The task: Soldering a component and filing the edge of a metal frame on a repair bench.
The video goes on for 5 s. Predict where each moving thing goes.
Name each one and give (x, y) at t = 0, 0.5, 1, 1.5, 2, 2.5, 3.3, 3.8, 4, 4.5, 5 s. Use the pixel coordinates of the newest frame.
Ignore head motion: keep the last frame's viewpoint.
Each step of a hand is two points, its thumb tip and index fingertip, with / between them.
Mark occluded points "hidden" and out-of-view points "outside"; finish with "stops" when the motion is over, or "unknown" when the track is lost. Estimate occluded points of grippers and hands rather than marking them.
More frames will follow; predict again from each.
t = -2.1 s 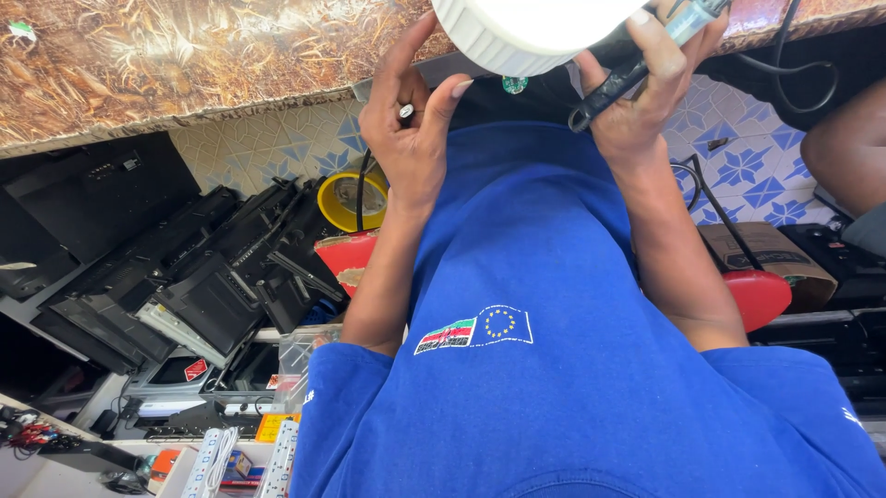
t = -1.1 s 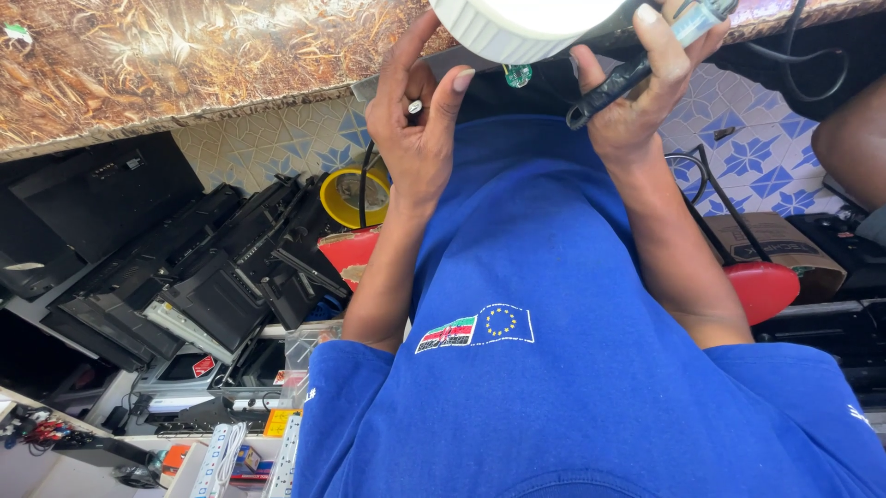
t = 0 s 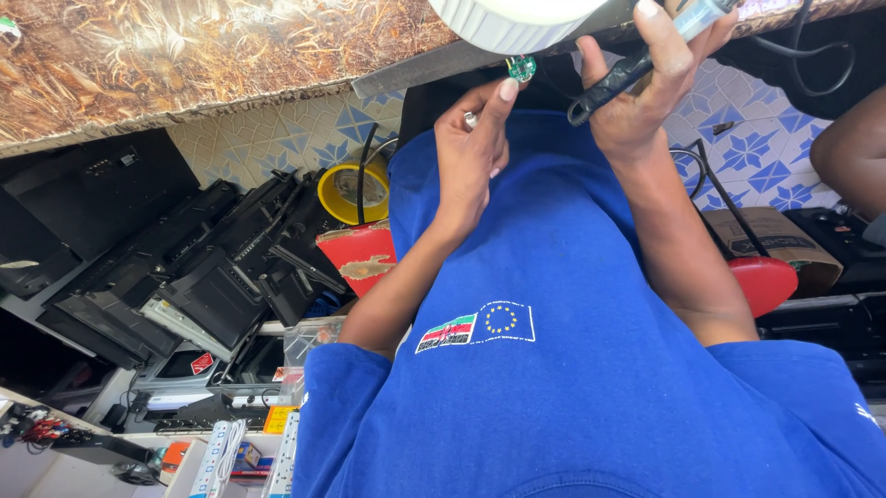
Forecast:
soldering iron: (655, 57) (653, 55) (655, 53) (655, 53) (654, 53) (758, 144) (635, 175) (606, 170) (618, 170) (606, 164) (605, 164)
large white LED lamp: (518, 19) (512, 23) (506, 19) (505, 20) (500, 11) stops
small white connector plug: (471, 120) (470, 109) (472, 109) (472, 110) (470, 105) (465, 104) (460, 101) stops
left hand: (507, 87)/(525, 88) (517, 76)/(525, 83) (516, 78)/(527, 79) (515, 77)/(527, 78) (498, 86)/(509, 93) (492, 84)/(512, 87) (501, 69)/(507, 66) stops
right hand: (583, 41)/(642, 18) (582, 43)/(640, 17) (582, 42)/(639, 16) (584, 43)/(638, 18) (582, 44)/(638, 21) (697, 188)/(737, 126) (634, 210)/(640, 185) (607, 204)/(615, 184) (616, 202)/(632, 180) (604, 192)/(621, 173) (604, 192)/(621, 176)

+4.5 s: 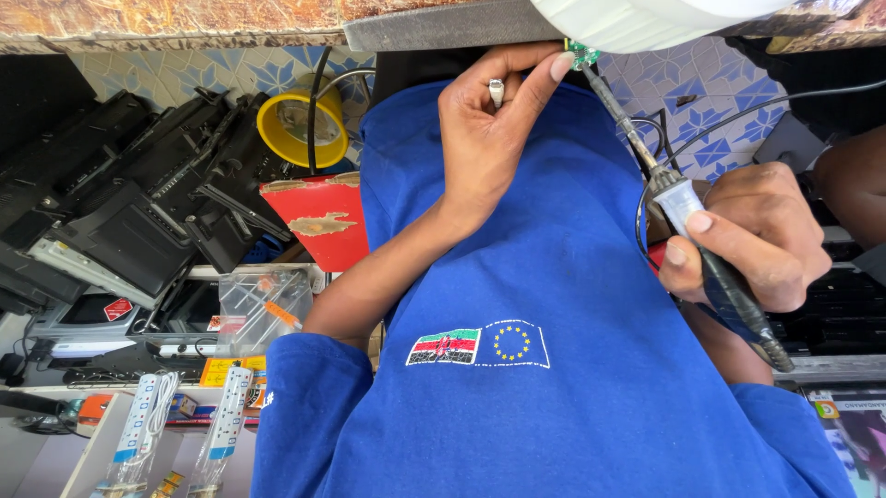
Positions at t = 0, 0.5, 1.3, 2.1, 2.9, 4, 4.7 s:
soldering iron: (681, 208) (681, 208) (687, 208) (684, 209) (712, 228) (780, 225) (786, 231)
small white connector plug: (496, 91) (496, 91) (496, 90) (495, 90) (492, 96) (547, 113) (581, 82)
left hand: (564, 63)/(565, 52) (564, 62)/(566, 48) (563, 61)/(566, 49) (562, 62)/(564, 49) (557, 81)/(556, 68) (556, 129)/(569, 94) (592, 98)/(590, 95)
right hand: (673, 241)/(698, 222) (674, 242)/(698, 227) (683, 240)/(708, 221) (682, 242)/(706, 221) (712, 265)/(739, 235) (798, 269)/(821, 240) (826, 287)/(829, 241)

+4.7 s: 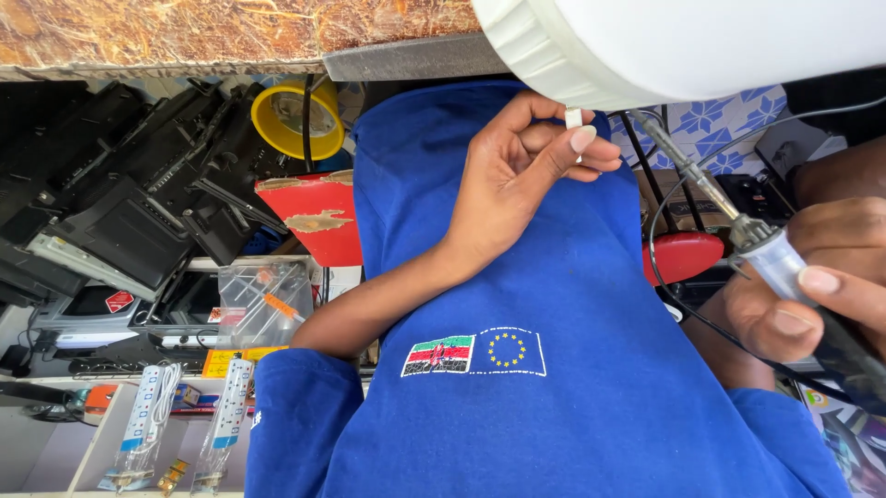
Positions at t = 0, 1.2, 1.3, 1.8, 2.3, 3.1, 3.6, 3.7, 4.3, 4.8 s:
soldering iron: (775, 263) (781, 252) (778, 251) (773, 248) (771, 248) (770, 259) (767, 258) (768, 259) (764, 250) (762, 232)
left hand: (584, 138)/(582, 130) (579, 124)/(586, 116) (578, 124)/(586, 118) (567, 125)/(579, 123) (567, 123)/(577, 121) (556, 129)/(570, 127) stops
right hand: (811, 323)/(817, 275) (831, 327)/(819, 257) (828, 329)/(820, 254) (819, 317)/(814, 261) (816, 318)/(815, 264) (802, 287)/(789, 240) (811, 306)/(815, 265) (815, 310)/(814, 261) (813, 308)/(800, 249) (836, 290)/(811, 243)

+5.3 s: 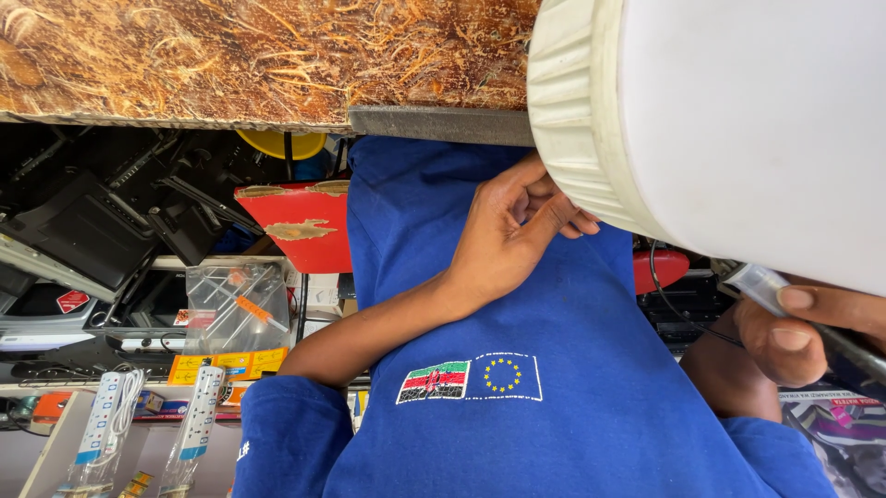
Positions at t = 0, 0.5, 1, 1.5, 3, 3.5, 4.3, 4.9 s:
soldering iron: (763, 288) (767, 291) (765, 292) (765, 291) (790, 292) (791, 291) (787, 291) (827, 303)
right hand: (821, 348)/(799, 299) (821, 347)/(795, 300) (822, 340)/(797, 300) (818, 334)/(797, 306) (811, 343)/(811, 342) (810, 344)/(809, 340) (801, 337)/(803, 347) (817, 313)/(827, 280)

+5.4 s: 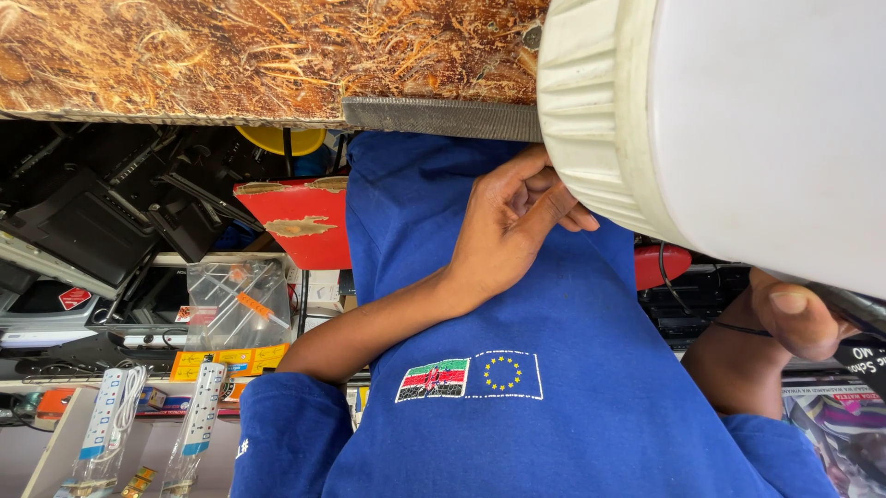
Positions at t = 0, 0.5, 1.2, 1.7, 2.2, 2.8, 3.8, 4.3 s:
soldering iron: (833, 297) (828, 295) (818, 292) (814, 293) (798, 288) (781, 278) (770, 271) (767, 271)
right hand: (819, 351)/(825, 322) (773, 354)/(780, 332) (793, 353)/(804, 337) (800, 326)/(814, 312) (847, 303)/(870, 291) (804, 292)/(806, 273) (778, 292)/(787, 271) (773, 290)/(780, 273)

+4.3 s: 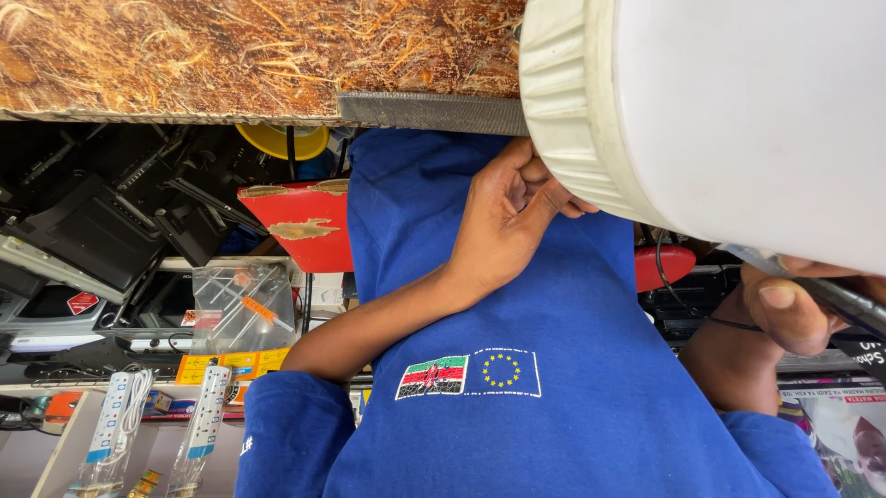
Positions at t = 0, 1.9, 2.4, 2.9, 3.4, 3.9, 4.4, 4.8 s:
soldering iron: (773, 267) hidden hidden (830, 345) (817, 329) (801, 324) (786, 313) (789, 312)
left hand: (570, 179)/(578, 167) (575, 184)/(576, 172) (577, 186)/(582, 174) (573, 191)/(577, 179) (565, 183)/(572, 163) (562, 183)/(571, 182) stops

